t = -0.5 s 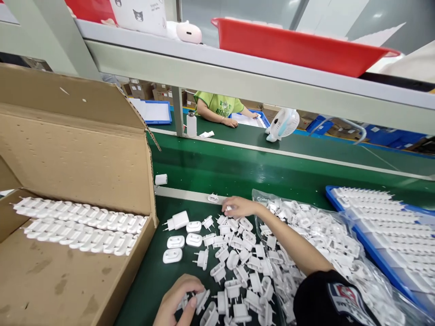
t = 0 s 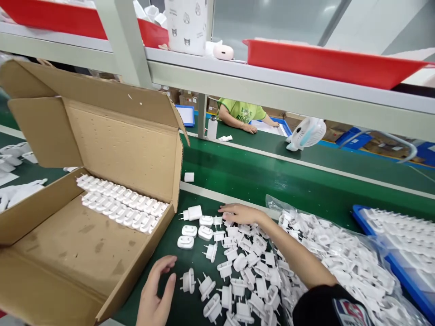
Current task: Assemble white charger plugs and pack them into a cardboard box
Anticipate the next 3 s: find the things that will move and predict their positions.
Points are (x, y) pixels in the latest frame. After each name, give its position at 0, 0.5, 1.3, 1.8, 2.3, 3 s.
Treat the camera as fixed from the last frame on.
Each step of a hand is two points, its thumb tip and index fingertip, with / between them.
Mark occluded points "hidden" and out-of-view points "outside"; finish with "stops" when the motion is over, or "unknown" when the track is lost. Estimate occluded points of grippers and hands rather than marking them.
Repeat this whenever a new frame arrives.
pair of assembled white chargers: (187, 236) (186, 243) (68, 198) (67, 198) (71, 202) (71, 202)
pair of assembled white chargers: (206, 226) (202, 232) (197, 247) stops
hollow white charger shell: (189, 177) (189, 177) (189, 177) (214, 184) (226, 214) (189, 292)
left hand: (175, 272)/(175, 258) (189, 255)/(191, 233) (84, 194)/(78, 194) (64, 190)/(83, 188) (114, 304)/(127, 279) (186, 278)/(187, 262)
right hand: (222, 220)/(216, 210) (204, 244)/(197, 216) (204, 242)/(200, 207) (213, 192)/(212, 184) (223, 196)/(217, 199) (229, 238)/(233, 239)

